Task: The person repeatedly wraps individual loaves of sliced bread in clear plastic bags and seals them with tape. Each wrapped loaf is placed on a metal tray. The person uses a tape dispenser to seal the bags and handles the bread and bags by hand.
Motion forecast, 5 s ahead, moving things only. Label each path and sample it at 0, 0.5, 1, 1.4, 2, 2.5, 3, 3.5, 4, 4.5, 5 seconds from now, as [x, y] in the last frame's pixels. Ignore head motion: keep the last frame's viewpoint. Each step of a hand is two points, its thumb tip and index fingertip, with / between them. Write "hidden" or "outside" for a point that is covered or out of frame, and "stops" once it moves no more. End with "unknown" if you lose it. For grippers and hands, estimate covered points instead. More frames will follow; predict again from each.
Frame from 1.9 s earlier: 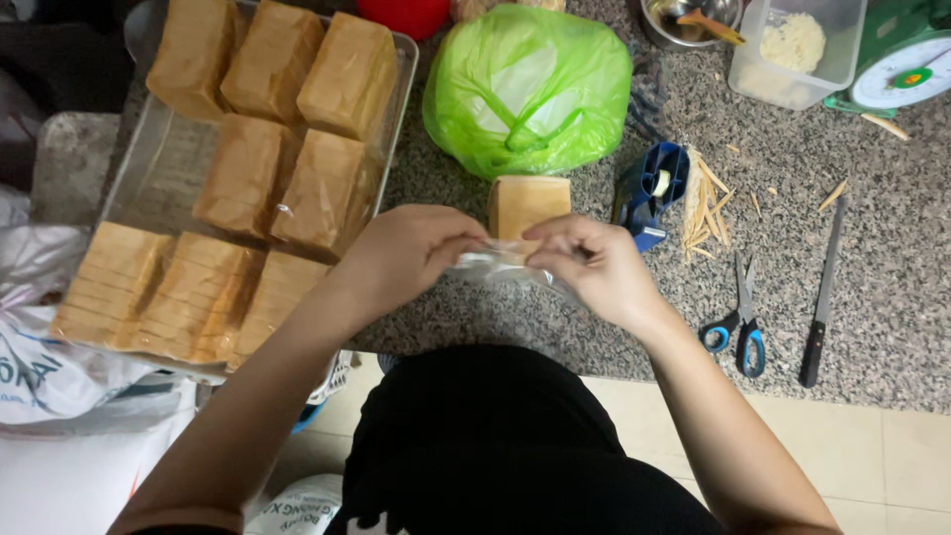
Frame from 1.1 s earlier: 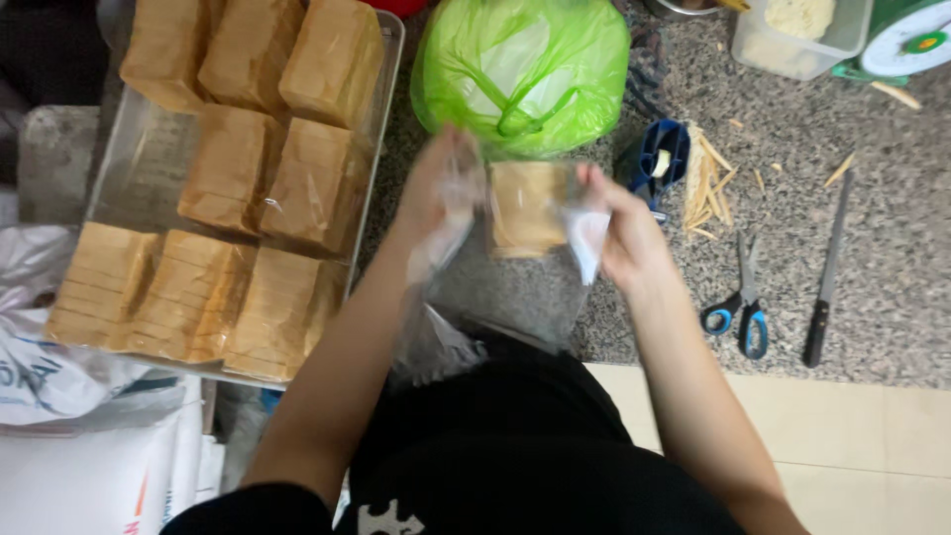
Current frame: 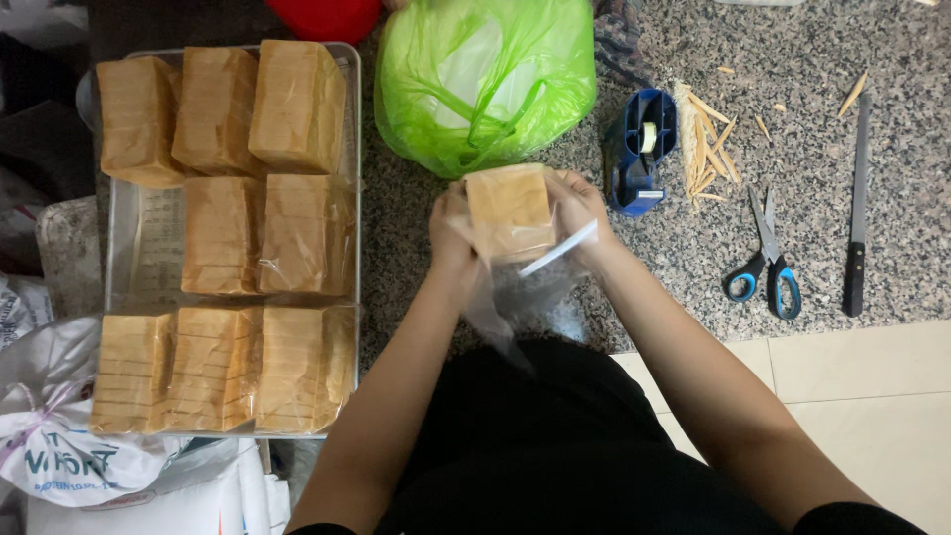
sliced bread loaf: [511, 214] [511, 216] [514, 220] [516, 219] [507, 238] [514, 245] [488, 268] [494, 257] [468, 253] [486, 235] [483, 228]
clear plastic bag: [520, 260] [517, 238] [520, 223] [520, 221] [500, 223] [510, 244] [484, 259] [493, 247] [479, 240] [488, 223] [484, 216]
left hand: [456, 194]/[466, 192] [467, 198]/[477, 221] [461, 237]/[457, 211] [454, 210]/[453, 187] [503, 307]/[480, 263] [457, 246]/[457, 259] [457, 192]/[464, 195] [509, 302]/[508, 305] [410, 249]/[429, 224] [484, 272]/[424, 222] [474, 232]/[412, 198]
right hand: [548, 173]/[541, 183] [546, 193]/[545, 193] [532, 204]/[542, 196] [548, 200]/[536, 196] [552, 286]/[532, 241] [557, 225]/[565, 244] [522, 304]/[560, 327] [509, 200]/[507, 180] [580, 188]/[574, 179] [504, 283]/[541, 208] [499, 232]/[559, 170]

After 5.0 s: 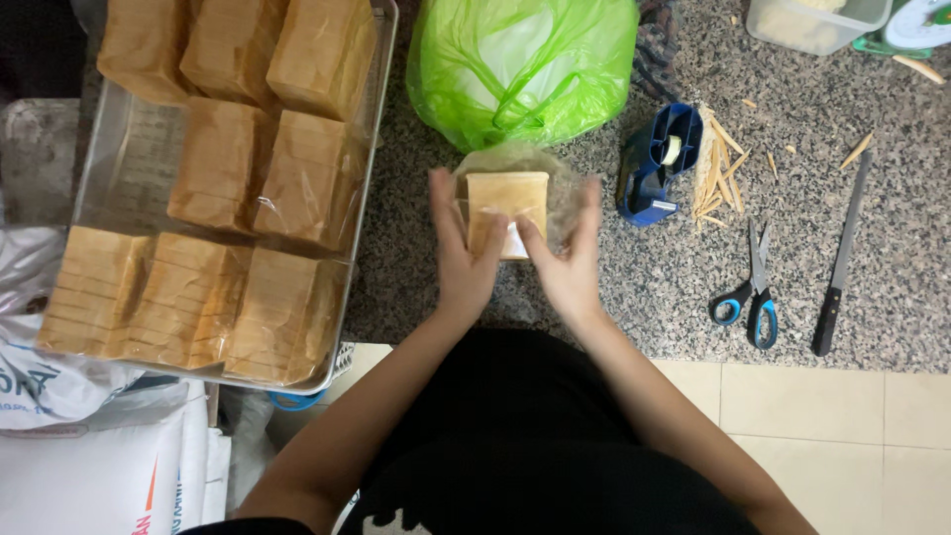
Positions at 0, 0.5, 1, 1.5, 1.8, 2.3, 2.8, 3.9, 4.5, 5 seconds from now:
sliced bread loaf: [507, 214] [510, 220] [509, 215] [508, 212] [514, 210] [514, 216] [519, 226] [520, 216] [531, 207] [538, 207]
clear plastic bag: [511, 202] [511, 211] [514, 203] [513, 196] [515, 195] [515, 198] [521, 214] [520, 213] [531, 207] [538, 207]
left hand: [499, 217]/[439, 169] [479, 236]/[451, 228] [464, 224]/[423, 161] [486, 211]/[460, 173] [491, 213]/[465, 175] [514, 287]/[506, 222] [510, 293]/[527, 243] [510, 272]/[518, 261] [534, 254]/[540, 219] [535, 254]/[546, 218]
right hand: [522, 221]/[594, 171] [543, 251]/[565, 242] [537, 251]/[642, 182] [539, 218]/[557, 179] [512, 252]/[512, 204] [528, 251]/[534, 202] [532, 186]/[541, 127] [539, 228]/[525, 205] [701, 210]/[703, 210] [692, 209]/[680, 217]

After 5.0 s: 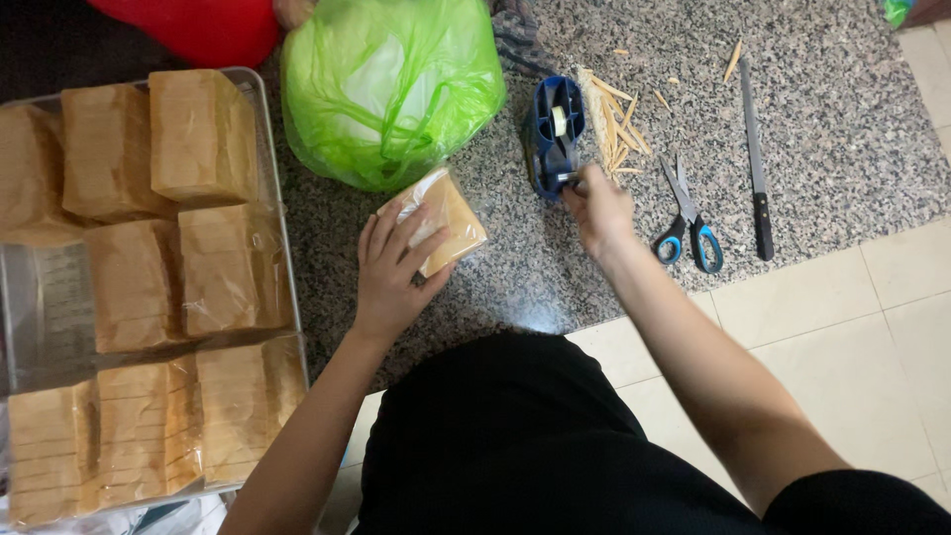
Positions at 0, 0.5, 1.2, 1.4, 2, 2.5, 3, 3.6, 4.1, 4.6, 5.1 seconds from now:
sliced bread loaf: [435, 223] [433, 222] [429, 222] [425, 225] [425, 227] [418, 225] [421, 237] outside [17, 299] [5, 322] [5, 322]
sliced bread loaf: [202, 137] [202, 137] [202, 137] [202, 137] [202, 137] [202, 137] [202, 137] [202, 137] [202, 137] [174, 142] [144, 116]
clear plastic bag: [435, 223] [433, 222] [429, 222] [425, 225] [425, 227] [418, 225] [427, 241] outside [17, 299] [5, 322] [5, 322]
strip of clear tape: [568, 160] [562, 192] [485, 232] [450, 240] [440, 263] hidden hidden hidden hidden hidden hidden
left hand: [451, 266]/[445, 230] [451, 265]/[443, 231] [444, 270]/[413, 224] [442, 275]/[411, 227] [441, 275]/[435, 241] [421, 270]/[459, 259] [443, 276]/[410, 176] outside outside [120, 175]/[140, 154] [97, 183]/[138, 163]
right hand: [587, 169]/[581, 179] [576, 189]/[567, 195] [497, 237]/[511, 192] [469, 256]/[488, 235] [496, 257]/[485, 268] [538, 231]/[516, 233] [505, 213]/[498, 211] [236, 251]/[238, 252] [203, 206]/[206, 205] [151, 83]/[156, 56] [127, 159]/[105, 99]

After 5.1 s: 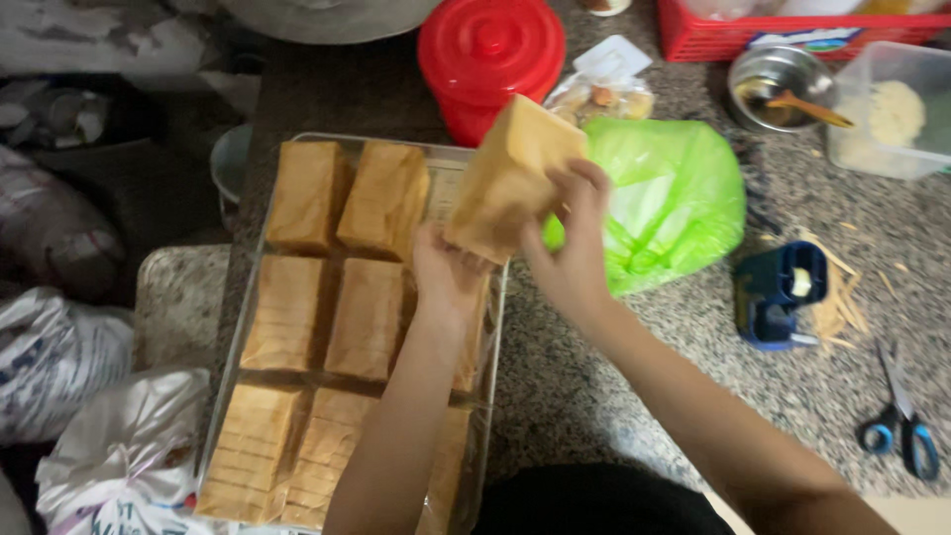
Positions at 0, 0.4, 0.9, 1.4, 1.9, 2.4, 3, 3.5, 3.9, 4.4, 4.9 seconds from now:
sliced bread loaf: [513, 181] [635, 302] [700, 351] [694, 346] stops
clear plastic bag: hidden hidden hidden hidden [714, 187] [613, 341] [544, 360] [485, 368] [601, 357] [692, 398] [674, 462]
clear plastic bag: hidden hidden hidden hidden hidden [560, 272] [488, 379] [393, 384] [368, 400] stops
left hand: [436, 216]/[471, 210] [577, 314]/[595, 318] [616, 294]/[610, 295] [616, 198]/[611, 205] [667, 194]/[666, 193] [514, 338]/[552, 293] [418, 376]/[431, 380] [301, 391]/[301, 393] [494, 368]/[464, 340] [589, 374]/[588, 356] [669, 424]/[652, 413]
right hand: [533, 225]/[555, 179] [663, 359]/[679, 348] [750, 384]/[742, 381] [805, 333]/[794, 328] [806, 308]/[790, 303] [692, 306]/[647, 289] [599, 344]/[602, 361] [553, 346]/[537, 345] [643, 341]/[627, 343] [799, 382]/[804, 353] [819, 398]/[815, 369]

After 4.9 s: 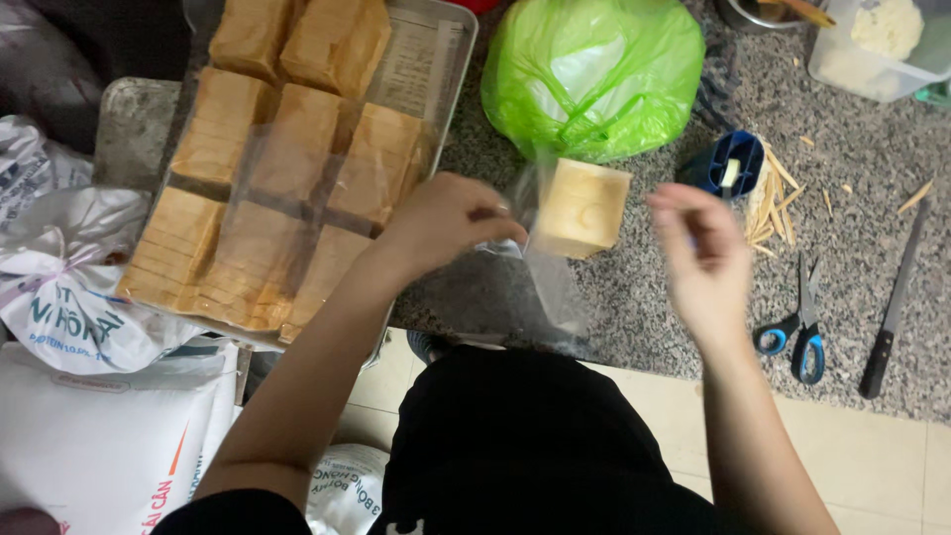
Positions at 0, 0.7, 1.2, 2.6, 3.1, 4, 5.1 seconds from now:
sliced bread loaf: [581, 208] [581, 208] [581, 208] [578, 210] [576, 215] [563, 223] [524, 263]
clear plastic bag: [520, 267] [556, 298] [592, 275] [532, 253] [537, 256] [556, 210] [529, 248]
left hand: [518, 229]/[510, 224] [560, 250]/[566, 245] [536, 149]/[513, 191] [547, 190]/[553, 188] [535, 226]/[526, 214] [540, 204]/[557, 210] [469, 186]/[458, 208]
right hand: [660, 215]/[664, 192] [596, 263]/[591, 255] [746, 205]/[723, 243] [623, 201]/[624, 197] [618, 197]/[617, 212] [592, 210]/[564, 214] [618, 212]/[618, 225]

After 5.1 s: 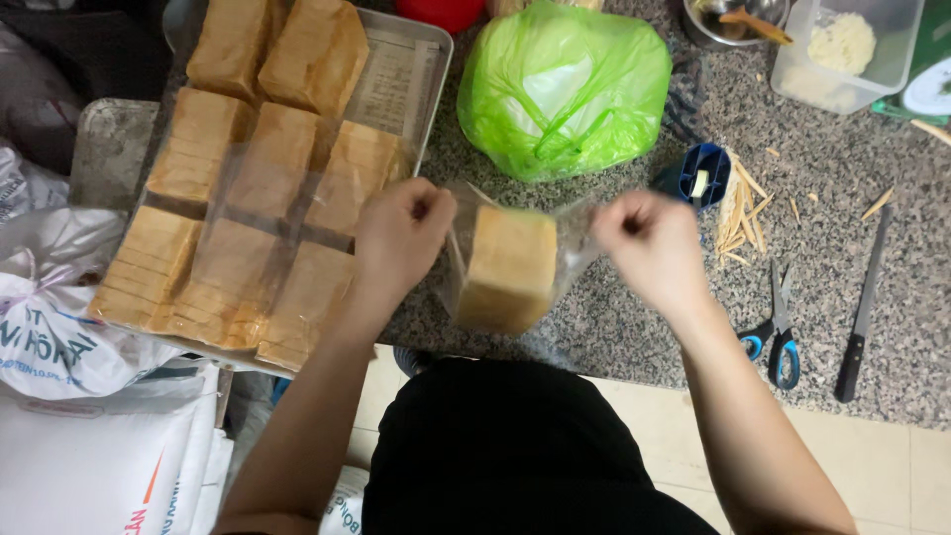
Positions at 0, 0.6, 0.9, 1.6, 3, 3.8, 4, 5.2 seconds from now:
sliced bread loaf: [508, 267] [514, 249] [519, 235] [525, 225] [529, 222] [531, 218] [536, 219] [543, 235]
clear plastic bag: [513, 253] [513, 230] [520, 223] [540, 206] [534, 208] [536, 194] [541, 192] [543, 226]
left hand: [453, 193]/[442, 214] [537, 304]/[514, 258] [474, 253]/[482, 261] [515, 297]/[456, 203] [551, 148]/[569, 100] [520, 240]/[492, 195] [527, 247]/[503, 197] [545, 285]/[571, 247]
right hand: [598, 217]/[599, 230] [530, 204]/[549, 156] [545, 186]/[560, 191] [553, 295]/[592, 223] [552, 218]/[562, 190] [548, 226]/[548, 193] [539, 252]/[531, 214] [528, 193]/[511, 188]

